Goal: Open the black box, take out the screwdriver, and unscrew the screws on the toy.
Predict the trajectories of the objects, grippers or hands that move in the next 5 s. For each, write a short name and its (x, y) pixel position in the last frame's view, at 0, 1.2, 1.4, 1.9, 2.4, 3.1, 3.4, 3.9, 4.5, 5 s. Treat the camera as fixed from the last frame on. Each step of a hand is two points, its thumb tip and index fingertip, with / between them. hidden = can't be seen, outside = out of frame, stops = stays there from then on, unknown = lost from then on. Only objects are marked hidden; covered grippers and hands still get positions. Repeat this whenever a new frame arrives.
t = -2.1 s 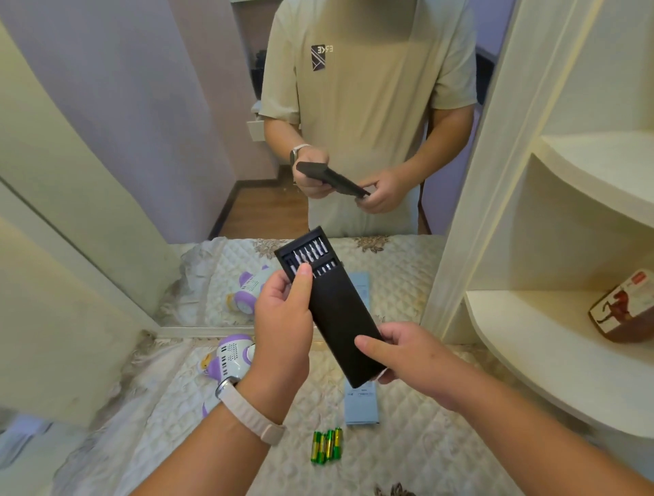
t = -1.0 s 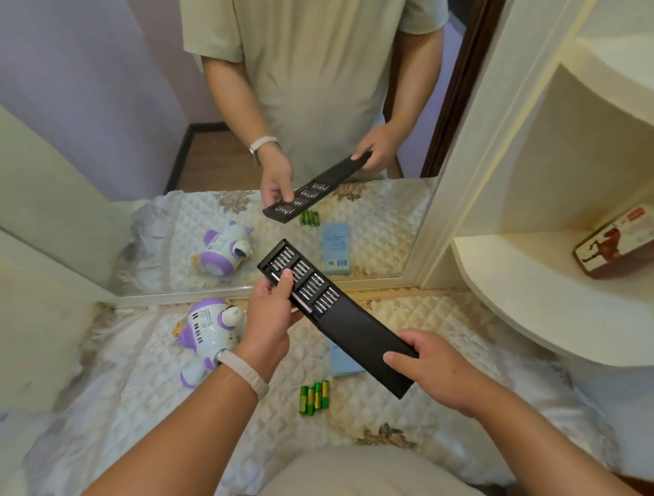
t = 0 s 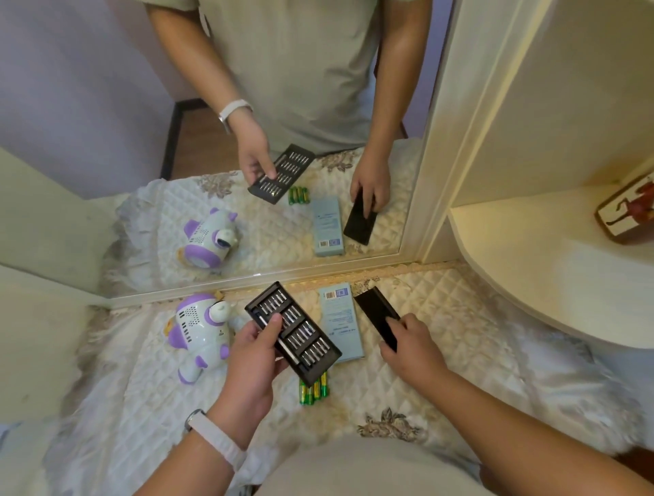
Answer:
black screwdriver bit tray: (293, 332) (283, 333) (265, 341) (230, 340) (220, 344) (227, 347) (227, 347) (238, 346) (227, 336) (240, 343)
black box sleeve: (381, 318) hidden hidden hidden (348, 357) stops
silver screwdriver handle: (283, 345) (272, 344) (249, 347) (215, 345) (206, 348) (213, 348) (213, 348) (223, 347) (213, 339) (226, 347)
left hand: (278, 315)/(285, 314) (266, 309)/(279, 306) (246, 310)/(262, 310) (210, 302)/(230, 308) (207, 303)/(216, 318) (211, 306)/(225, 321) (213, 306)/(226, 321) (220, 303)/(234, 319) (206, 298)/(225, 305) (226, 306)/(241, 315)
right hand: (381, 337)/(389, 313) (294, 339)/(294, 318) (260, 347)/(262, 316) (221, 337)/(225, 312) (218, 333)/(224, 318) (225, 324)/(242, 317) (215, 336)/(234, 321) (236, 314)/(245, 303) (232, 309)/(229, 301) (237, 310)/(248, 307)

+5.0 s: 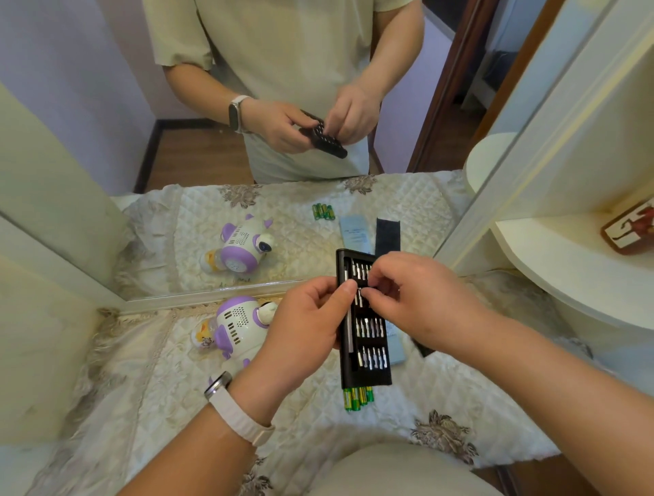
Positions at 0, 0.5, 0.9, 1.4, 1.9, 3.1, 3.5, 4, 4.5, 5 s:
black screwdriver bit tray: (365, 319) (367, 331) (372, 330) (376, 337) (384, 339) (386, 351) (386, 351) (385, 339) (418, 317) (449, 316)
silver screwdriver handle: (348, 323) (350, 333) (355, 332) (358, 338) (367, 339) (370, 352) (368, 349) (366, 342) (400, 321) (431, 327)
left hand: (349, 284)/(364, 293) (352, 293)/(366, 306) (357, 293)/(371, 306) (361, 298)/(376, 314) (367, 304)/(378, 320) (373, 316)/(383, 333) (369, 315)/(381, 331) (365, 306)/(382, 317) (398, 286)/(416, 293) (419, 294)/(419, 278)
right hand: (360, 288)/(370, 285) (361, 299)/(369, 292) (374, 302)/(364, 297) (371, 309)/(371, 301) (376, 308)/(381, 302) (380, 324)/(387, 316) (381, 314)/(386, 314) (413, 305)/(413, 302) (432, 308)/(412, 313) (447, 319)/(440, 307)

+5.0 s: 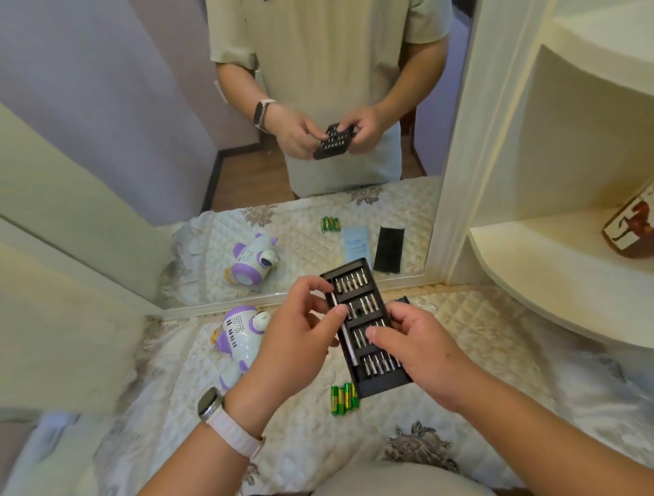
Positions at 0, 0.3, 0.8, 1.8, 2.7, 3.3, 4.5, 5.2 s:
black screwdriver bit tray: (366, 327) (374, 324) (376, 323) (321, 344) stops
silver screwdriver handle: (346, 337) (359, 337) (362, 332) (250, 346) (234, 333) (265, 345) (259, 327) (258, 335)
left hand: (341, 307)/(333, 292) (353, 307)/(344, 302) (361, 315)/(352, 310) (248, 331)/(248, 330) (236, 317)/(237, 317) (263, 325)/(266, 324) (270, 309)/(272, 307) (279, 313)/(280, 312)
right hand: (367, 330)/(358, 319) (377, 324)/(371, 321) (380, 322)/(373, 318) (319, 339)/(323, 349) (323, 328)/(316, 332) (299, 332)/(290, 323) (287, 289)/(287, 289) (282, 292)/(277, 286)

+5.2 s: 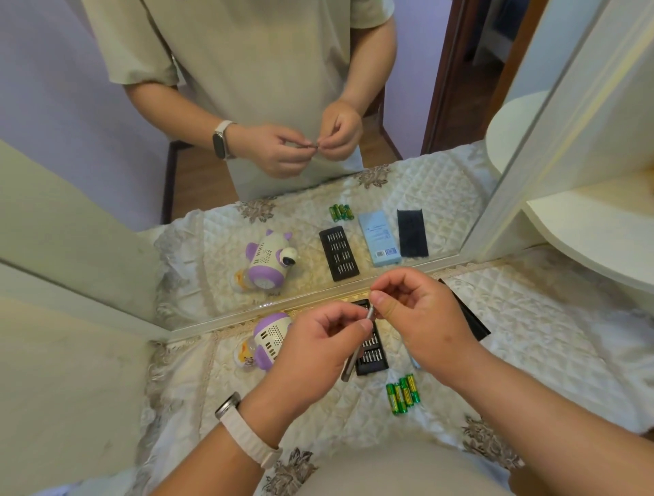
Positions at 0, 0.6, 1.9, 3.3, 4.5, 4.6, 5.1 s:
silver screwdriver handle: (355, 351) (353, 333) (357, 328) (467, 377) (465, 333) (464, 327) (440, 276)
small screwdriver bit: (371, 310) (352, 293) (328, 319) (337, 343) (361, 321) (360, 319) (344, 285)
white and purple toy: (269, 341) (269, 341) (282, 347) (261, 279) (274, 278) (271, 273) (267, 257)
left hand: (371, 321)/(380, 320) (351, 309)/(359, 305) (296, 344)/(258, 340) (268, 325)/(226, 241) (320, 325)/(201, 239) (323, 312)/(205, 232) (312, 284)/(211, 215)
right hand: (369, 296)/(369, 290) (363, 314)/(364, 278) (348, 326)/(344, 333) (441, 389)/(406, 369) (420, 334)/(418, 337) (419, 311)/(414, 320) (403, 277)/(408, 267)

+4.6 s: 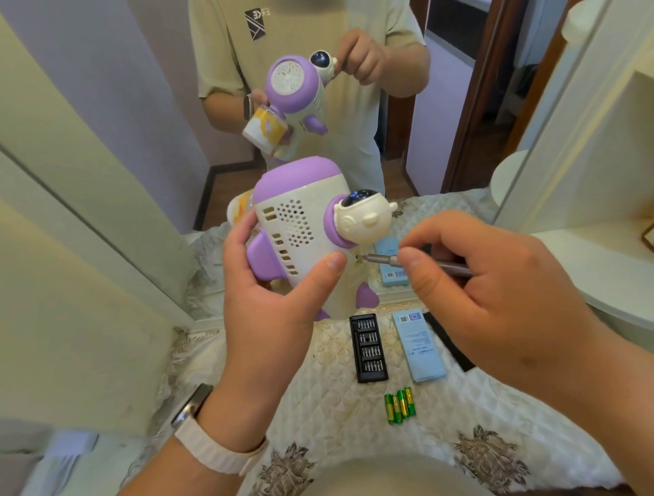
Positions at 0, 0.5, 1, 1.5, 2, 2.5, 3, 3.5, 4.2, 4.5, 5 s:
silver screwdriver handle: (429, 265) (418, 235) (399, 231) (388, 229) (375, 230) (385, 233) (384, 235) (383, 236) (392, 233) (387, 237) (387, 242)
small screwdriver bit: (364, 258) (355, 236) (341, 240) (333, 244) (320, 246) (327, 247) (328, 249) (327, 247) (337, 242) (335, 246) (334, 252)
white and purple toy: (307, 235) (304, 222) (293, 230) (287, 237) (275, 241) (282, 241) (285, 244) (286, 243) (293, 239) (294, 241) (292, 246)
left hand: (340, 259)/(266, 204) (334, 238)/(272, 194) (325, 243)/(263, 206) (324, 247)/(260, 213) (299, 252)/(248, 217) (306, 253)/(256, 217) (310, 253)/(257, 219) (307, 255)/(260, 221) (317, 250)/(263, 217) (316, 251)/(263, 221) (313, 255)/(262, 224)
right hand: (401, 251)/(399, 263) (393, 234)/(397, 227) (371, 230)/(379, 221) (358, 232)/(363, 214) (341, 224)/(351, 219) (352, 228)/(357, 224) (353, 232)/(358, 223) (354, 233)/(361, 227) (359, 226)/(365, 222) (357, 237)/(364, 228) (355, 229)/(365, 233)

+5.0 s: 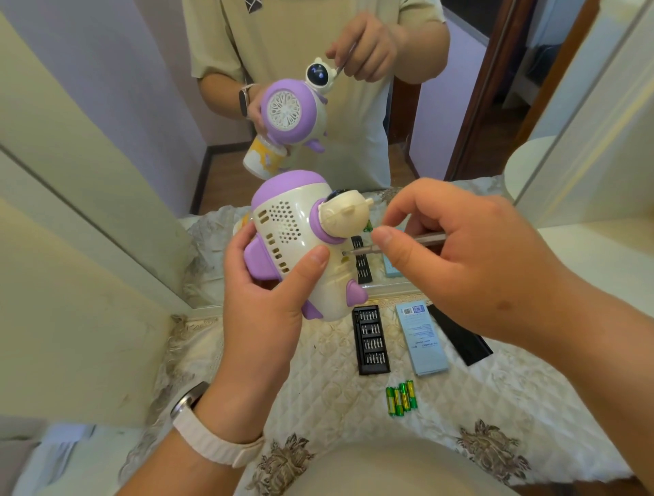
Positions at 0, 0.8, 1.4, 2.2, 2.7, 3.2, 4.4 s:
silver screwdriver handle: (409, 242) (421, 264) (347, 330) (340, 348) (342, 360) (342, 360) hidden
small screwdriver bit: (349, 253) (363, 253) (334, 307) (333, 336) (299, 337) hidden hidden
white and purple toy: (300, 242) (280, 259) (221, 285) (199, 283) (207, 295) (290, 294) (419, 289)
left hand: (323, 253)/(266, 216) (297, 266)/(248, 235) (229, 285)/(201, 267) (196, 287)/(192, 266) (213, 302)/(192, 273) (319, 319)/(255, 270) (446, 302)/(395, 261)
right hand: (374, 228)/(384, 232) (407, 260)/(409, 260) (344, 333)/(334, 331) (335, 350)/(341, 357) (303, 324)/(296, 326) (341, 316)/(333, 312) (457, 313)/(457, 311)

